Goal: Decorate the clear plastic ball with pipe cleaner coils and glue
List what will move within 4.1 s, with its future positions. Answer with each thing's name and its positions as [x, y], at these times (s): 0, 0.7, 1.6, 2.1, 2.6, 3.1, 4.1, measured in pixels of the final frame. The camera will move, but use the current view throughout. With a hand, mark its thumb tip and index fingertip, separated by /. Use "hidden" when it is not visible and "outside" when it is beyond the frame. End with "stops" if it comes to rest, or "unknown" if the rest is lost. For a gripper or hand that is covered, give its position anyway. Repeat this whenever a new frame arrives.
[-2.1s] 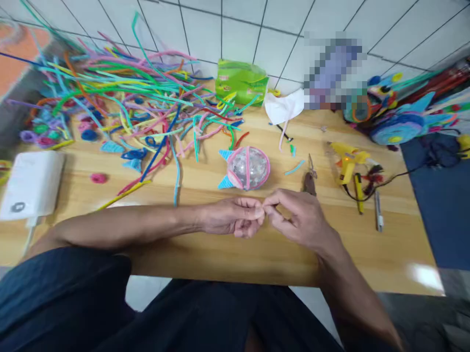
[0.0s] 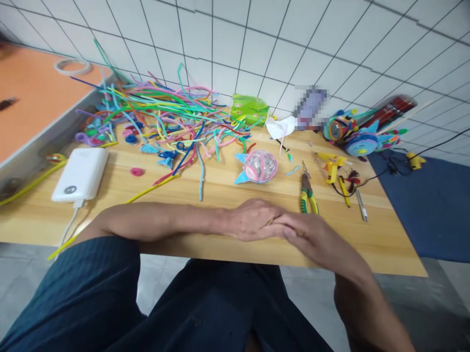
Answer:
clear plastic ball with pink trim and blue fins: [261, 167] [264, 168] [267, 173] stops
light pink pipe cleaner: [282, 143] [282, 143] [282, 143] [282, 143] [282, 143] [282, 143] [291, 132]
left hand: [294, 233]/[284, 226] [254, 173]/[253, 164] [258, 181]/[245, 144] [256, 172]/[251, 149] [266, 179]/[259, 164] [271, 175]/[267, 165] [269, 181]/[266, 165]
right hand: [277, 227]/[272, 233] [273, 173]/[272, 159] [273, 190]/[282, 164] [274, 191]/[280, 166] [294, 178]/[288, 187] [312, 157]/[323, 172] [293, 144]/[291, 151]

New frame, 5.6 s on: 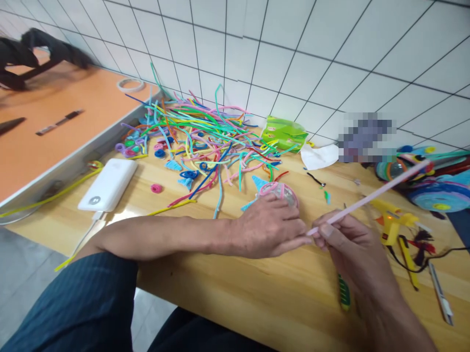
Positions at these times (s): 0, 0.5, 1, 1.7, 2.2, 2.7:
light pink pipe cleaner: [369, 198] [357, 223] [348, 231] [366, 224] [359, 223] [334, 222]
left hand: [313, 245]/[296, 234] [304, 231]/[289, 226] [313, 242]/[296, 238] [318, 254]/[289, 259] [316, 260]/[287, 259] [312, 258]/[287, 258]
right hand: [317, 223]/[315, 227] [319, 223]/[316, 231] [320, 230]/[320, 233] [370, 215]/[373, 215] unknown

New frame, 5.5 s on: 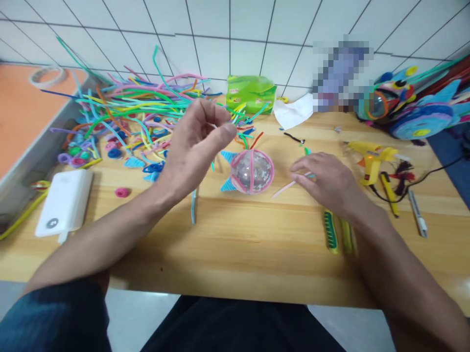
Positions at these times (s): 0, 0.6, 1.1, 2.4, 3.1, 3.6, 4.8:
clear plastic ball with pink trim and blue fins: [252, 171] [268, 179] [267, 184] [279, 197] [270, 171] stops
light pink pipe cleaner: [297, 181] [309, 168] stops
yellow hot glue gun: [373, 156] [373, 156] hidden [336, 149] [339, 176] [320, 183] [320, 184]
left hand: [239, 132]/[230, 130] [262, 198]/[265, 161] [269, 204]/[255, 168] [271, 217]/[299, 177] [270, 192]/[271, 149] [268, 187]/[269, 149] [268, 189]/[270, 148]
right hand: [294, 173]/[291, 175] [362, 173]/[381, 171] unknown

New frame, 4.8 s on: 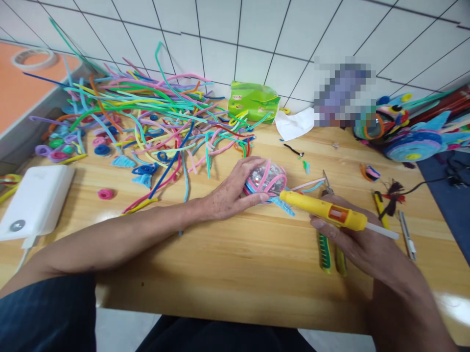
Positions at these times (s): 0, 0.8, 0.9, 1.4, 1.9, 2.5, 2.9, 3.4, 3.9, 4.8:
clear plastic ball with pink trim and blue fins: [267, 182] [266, 181] [266, 181] [266, 181] [266, 181] [266, 180] [266, 180] [265, 180] [265, 182] [256, 170]
light pink pipe cleaner: [308, 185] [308, 185] [308, 185] [308, 185] [308, 185] [308, 185] [308, 185] [308, 185] [308, 185] [329, 171]
yellow hot glue gun: [324, 210] [323, 211] [323, 211] [324, 210] [323, 211] [326, 207] [326, 206] [364, 163] [360, 169] [354, 170]
left hand: [266, 203]/[271, 161] [266, 203]/[271, 162] [265, 203]/[271, 161] [266, 203]/[271, 161] [266, 203]/[272, 161] [265, 201]/[271, 162] [264, 201]/[271, 162] [263, 197]/[269, 162] [261, 199]/[271, 164] [259, 188]/[263, 149]
right hand: [310, 218]/[308, 215] [311, 218]/[309, 215] [311, 218]/[309, 216] [312, 217]/[312, 218] [313, 216]/[312, 216] [312, 215]/[308, 211] [314, 215]/[316, 220] [352, 169]/[349, 168] [357, 189]/[367, 195] [307, 176]/[306, 178]

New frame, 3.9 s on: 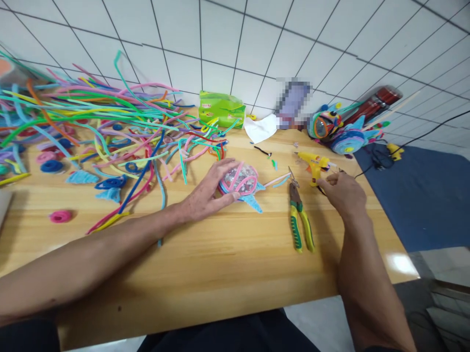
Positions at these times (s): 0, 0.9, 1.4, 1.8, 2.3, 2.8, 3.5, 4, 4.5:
clear plastic ball with pink trim and blue fins: [239, 181] [230, 171] [234, 173] [234, 174] stops
light pink pipe cleaner: [275, 181] [288, 166] [275, 163] stops
left hand: [238, 197]/[243, 164] [235, 187]/[235, 152] [236, 190]/[239, 156] [237, 192]/[240, 156] [236, 192]/[241, 158] [237, 195]/[241, 159] [237, 195]/[241, 160] [239, 193]/[242, 162] [239, 193]/[240, 165]
right hand: [315, 180]/[323, 183] [273, 172]/[272, 174] [252, 173]/[252, 174] [249, 174]/[248, 175] [248, 175]/[248, 177] [249, 175]/[248, 177] [249, 176]/[248, 178] stops

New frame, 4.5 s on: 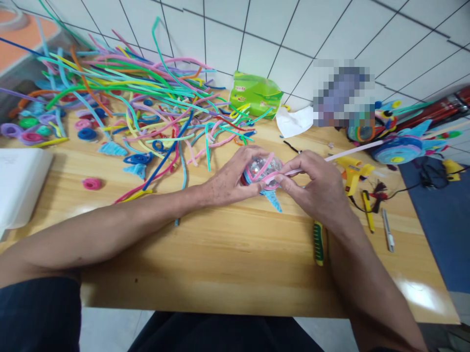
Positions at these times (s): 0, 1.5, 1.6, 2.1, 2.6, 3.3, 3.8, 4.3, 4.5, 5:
light pink pipe cleaner: [320, 161] [321, 162] [321, 162] [320, 163] [320, 163] [317, 165] [314, 164] [314, 165] [315, 165] [313, 169]

